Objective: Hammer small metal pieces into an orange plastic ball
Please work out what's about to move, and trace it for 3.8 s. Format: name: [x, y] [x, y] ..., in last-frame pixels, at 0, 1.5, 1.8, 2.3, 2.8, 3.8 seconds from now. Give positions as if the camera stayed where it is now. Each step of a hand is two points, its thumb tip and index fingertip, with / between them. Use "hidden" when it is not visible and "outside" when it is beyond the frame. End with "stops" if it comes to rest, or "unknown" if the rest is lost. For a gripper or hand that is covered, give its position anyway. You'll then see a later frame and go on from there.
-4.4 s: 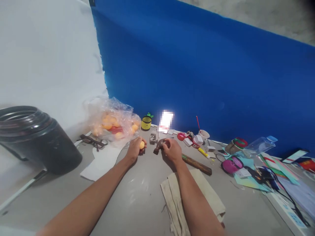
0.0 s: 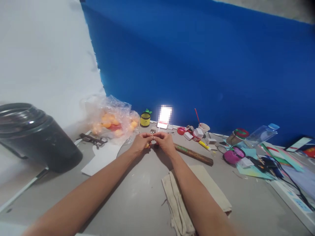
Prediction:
orange plastic ball with metal studs: [148, 144] [151, 136] [152, 137] [151, 139] stops
left hand: [156, 137]/[153, 137] [155, 138]/[152, 133] [155, 137]/[151, 134] [155, 143]/[153, 135] stops
right hand: [151, 137]/[152, 136] [158, 134]/[159, 135] [158, 135]/[158, 134] [156, 136]/[157, 137] [154, 139]/[155, 140] [152, 141]/[154, 142]

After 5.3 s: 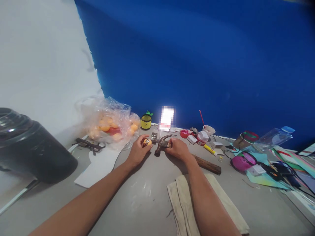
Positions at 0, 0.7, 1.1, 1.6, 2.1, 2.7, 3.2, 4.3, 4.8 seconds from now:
claw hammer with wooden handle: [187, 157] [180, 145] [179, 147] [190, 156] stops
orange plastic ball with metal studs: [147, 142] [148, 143] [146, 144] [143, 147] hidden hidden hidden hidden [154, 146]
left hand: [152, 145]/[150, 137] [152, 148]/[154, 144] [153, 148]/[154, 144] [147, 141]/[146, 142] [153, 137]/[153, 139] [154, 136]/[153, 136] [157, 134]/[157, 136] [157, 148]/[152, 147] [159, 149]/[157, 142]
right hand: [166, 149]/[169, 146] [166, 138]/[166, 137] [165, 141]/[164, 140] [168, 153]/[167, 148] [163, 148]/[165, 149] [162, 147]/[165, 148] [162, 146]/[166, 149] [154, 147]/[154, 148] [160, 143]/[161, 141]

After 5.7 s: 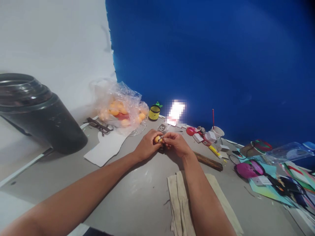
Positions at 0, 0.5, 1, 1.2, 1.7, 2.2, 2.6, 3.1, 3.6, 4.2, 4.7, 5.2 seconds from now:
claw hammer with wooden handle: [193, 156] [193, 156] [193, 156] [193, 156] [193, 156] [193, 156] [193, 156] [193, 156] [191, 154] [187, 139] stops
orange plastic ball with metal studs: [158, 140] [158, 140] [157, 140] [158, 140] [158, 140] [157, 141] [158, 139] [159, 139] [153, 133] stops
left hand: [161, 144]/[164, 137] [161, 145]/[164, 139] [161, 145]/[164, 141] [161, 145]/[164, 141] [160, 146]/[164, 141] [161, 146]/[163, 141] [164, 146]/[165, 140] [162, 139]/[163, 136] [157, 139]/[157, 130] [158, 140]/[159, 134] stops
right hand: [162, 139]/[164, 139] [162, 140]/[163, 140] [161, 141]/[162, 140] [161, 140]/[162, 139] [161, 141]/[162, 140] [159, 142]/[161, 141] [160, 141]/[164, 142] [173, 137]/[176, 139] [171, 150]/[173, 146] [173, 132]/[171, 130] [172, 133]/[171, 132] [174, 130]/[172, 128]

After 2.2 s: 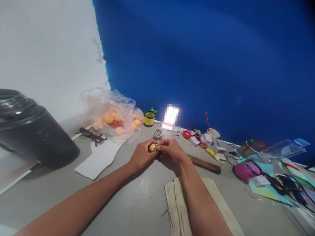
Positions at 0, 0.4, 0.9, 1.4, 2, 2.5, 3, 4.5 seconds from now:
claw hammer with wooden handle: [190, 159] [190, 159] [190, 159] [188, 160] [183, 145] [183, 146] [184, 145] [185, 151]
orange plastic ball with metal studs: [153, 147] [154, 146] [154, 146] [148, 140] [148, 141] [147, 142] [148, 141] [151, 143]
left hand: [157, 152]/[160, 148] [160, 152]/[161, 146] [158, 145]/[159, 142] [152, 146]/[153, 136] [153, 147]/[155, 141] [154, 148]/[154, 140] [154, 147]/[154, 139] [155, 146]/[151, 135]
right hand: [155, 149]/[157, 148] [156, 148]/[160, 148] [169, 143]/[172, 144] [168, 156]/[170, 152] [169, 137]/[167, 135] [168, 138]/[167, 138] [170, 135]/[168, 133] [169, 138]/[166, 136]

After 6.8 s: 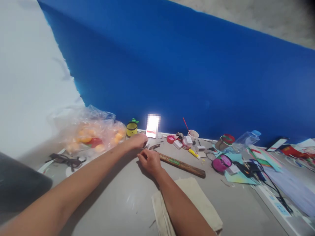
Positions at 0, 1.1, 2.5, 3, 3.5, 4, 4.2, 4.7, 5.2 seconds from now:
orange plastic ball with metal studs: hidden [129, 163] [128, 153] [132, 152] [133, 153] stops
left hand: [142, 147]/[143, 147] [136, 155]/[134, 155] [131, 154]/[131, 148] [133, 155]/[134, 147] [135, 155]/[134, 148] [137, 158]/[135, 148] stops
right hand: [138, 155]/[140, 158] [134, 156]/[135, 158] [138, 149]/[141, 149] [138, 150]/[140, 151] [137, 154]/[139, 154] stops

